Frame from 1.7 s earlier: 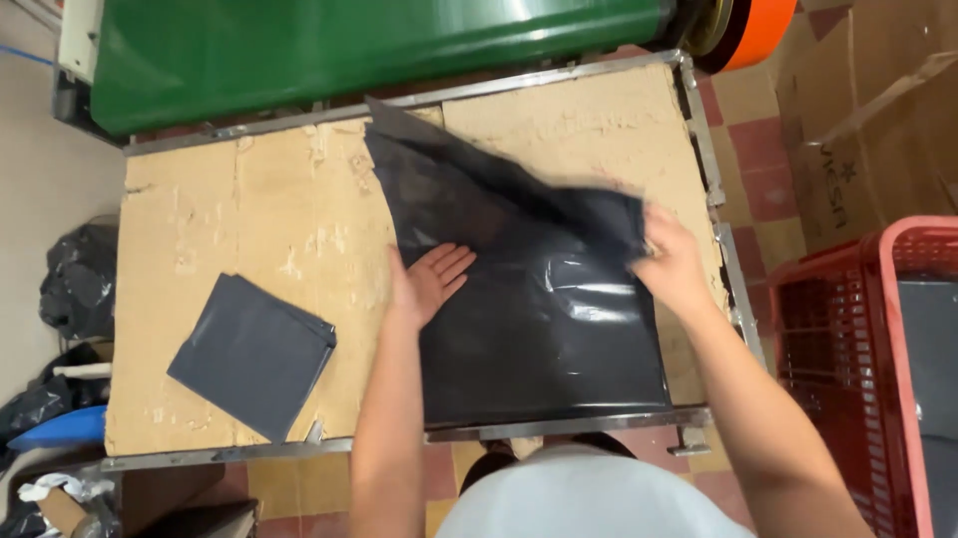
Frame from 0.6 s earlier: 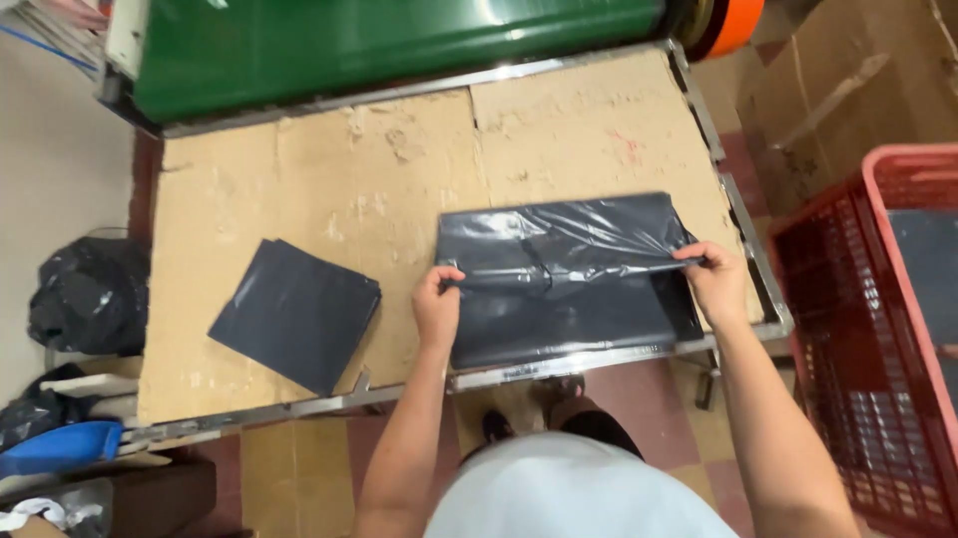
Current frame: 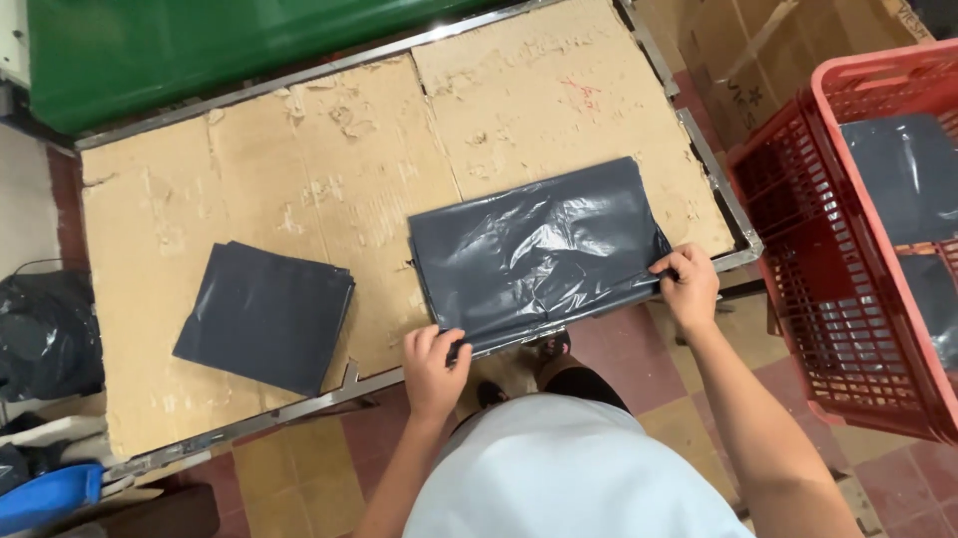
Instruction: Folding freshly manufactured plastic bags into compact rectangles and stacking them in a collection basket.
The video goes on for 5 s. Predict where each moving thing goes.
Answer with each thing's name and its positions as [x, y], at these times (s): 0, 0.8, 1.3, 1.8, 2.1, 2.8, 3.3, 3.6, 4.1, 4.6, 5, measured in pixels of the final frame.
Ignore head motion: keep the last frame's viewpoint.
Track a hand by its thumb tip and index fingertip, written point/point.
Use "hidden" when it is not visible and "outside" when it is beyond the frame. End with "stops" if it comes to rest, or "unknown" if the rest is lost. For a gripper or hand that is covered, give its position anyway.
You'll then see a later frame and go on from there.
black plastic bag: [539, 257] [587, 277] [623, 250] [642, 257] [433, 252] [261, 317] [244, 309] [264, 306] [277, 308] [517, 396] [826, 384]
stack of folded black bags: [266, 317] [266, 317] [266, 317] [266, 317] [266, 317] [266, 317] [266, 317] [266, 317] [271, 316] [514, 403] [819, 387]
left hand: [466, 344]/[462, 336] [582, 306]/[575, 300] [576, 217]/[553, 210] [599, 239]/[582, 239] [357, 268]/[320, 274] [201, 290]/[170, 283] [235, 306]/[183, 285] [226, 276]/[197, 271] [253, 281]/[246, 259] [509, 345]/[450, 301] [766, 370]/[752, 321]
right hand: [664, 270]/[654, 272] [574, 349]/[562, 333] [662, 294]/[625, 298] [673, 268]/[694, 225] [492, 239]/[492, 217] [314, 311]/[343, 270] [287, 412]/[245, 393] [278, 409]/[242, 391] [308, 331]/[316, 264] [535, 370]/[557, 381] [894, 414]/[881, 395]

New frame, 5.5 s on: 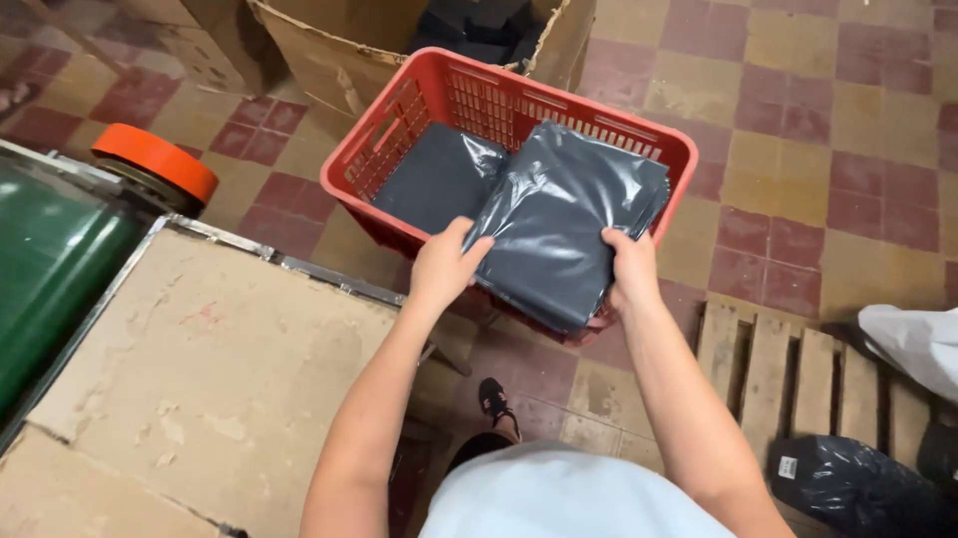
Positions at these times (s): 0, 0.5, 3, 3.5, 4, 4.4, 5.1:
left hand: [488, 240]/[479, 238] [507, 238]/[500, 233] [377, 453]/[376, 450] outside outside outside outside
right hand: [603, 227]/[615, 218] [582, 243]/[606, 238] unknown

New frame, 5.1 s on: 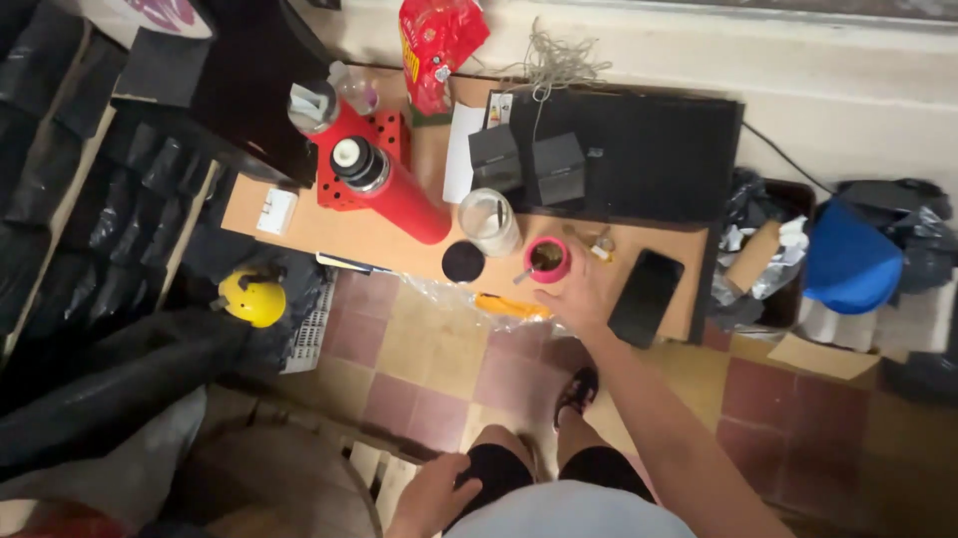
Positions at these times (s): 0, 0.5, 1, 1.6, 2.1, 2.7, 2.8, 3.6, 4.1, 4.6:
pink mate cup with metal straw: [548, 260] [551, 258] [436, 422] [381, 461] [407, 473] [382, 462] [383, 466] [478, 383] [481, 377] [458, 375]
round black jar lid: [463, 262] [463, 262] [473, 261] [476, 230] [482, 215] [474, 219] stops
left hand: [476, 477]/[469, 465] [464, 401]/[459, 388] [479, 279]/[466, 238] [484, 249]/[456, 202] [493, 245]/[467, 188] [278, 445]/[373, 392] [287, 439]/[374, 393] [456, 444]/[502, 336] [461, 435]/[477, 311] [421, 337]/[448, 320]
right hand: [535, 290]/[566, 237] [524, 283]/[551, 235] [358, 482]/[454, 340] [312, 494]/[396, 393] [337, 499]/[420, 403] [320, 484]/[404, 392] [326, 490]/[406, 398] [441, 435]/[497, 317] [617, 301]/[679, 310] [619, 291]/[682, 290]

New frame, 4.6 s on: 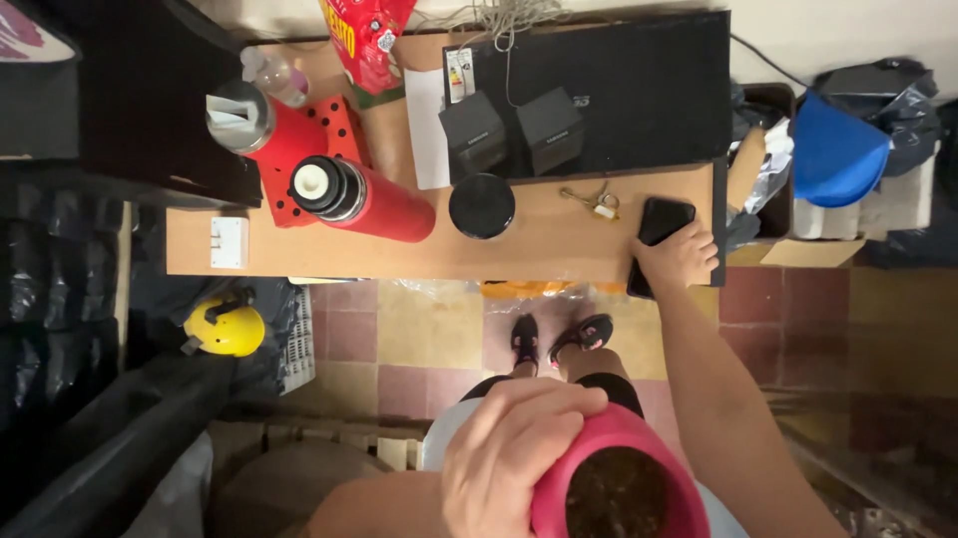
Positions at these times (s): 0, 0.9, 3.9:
pink mate cup with metal straw: [617, 486] [609, 353] hidden
left hand: [588, 481]/[583, 418] [634, 414]/[610, 305] outside
right hand: [631, 240]/[696, 225] [656, 424]/[644, 311] outside

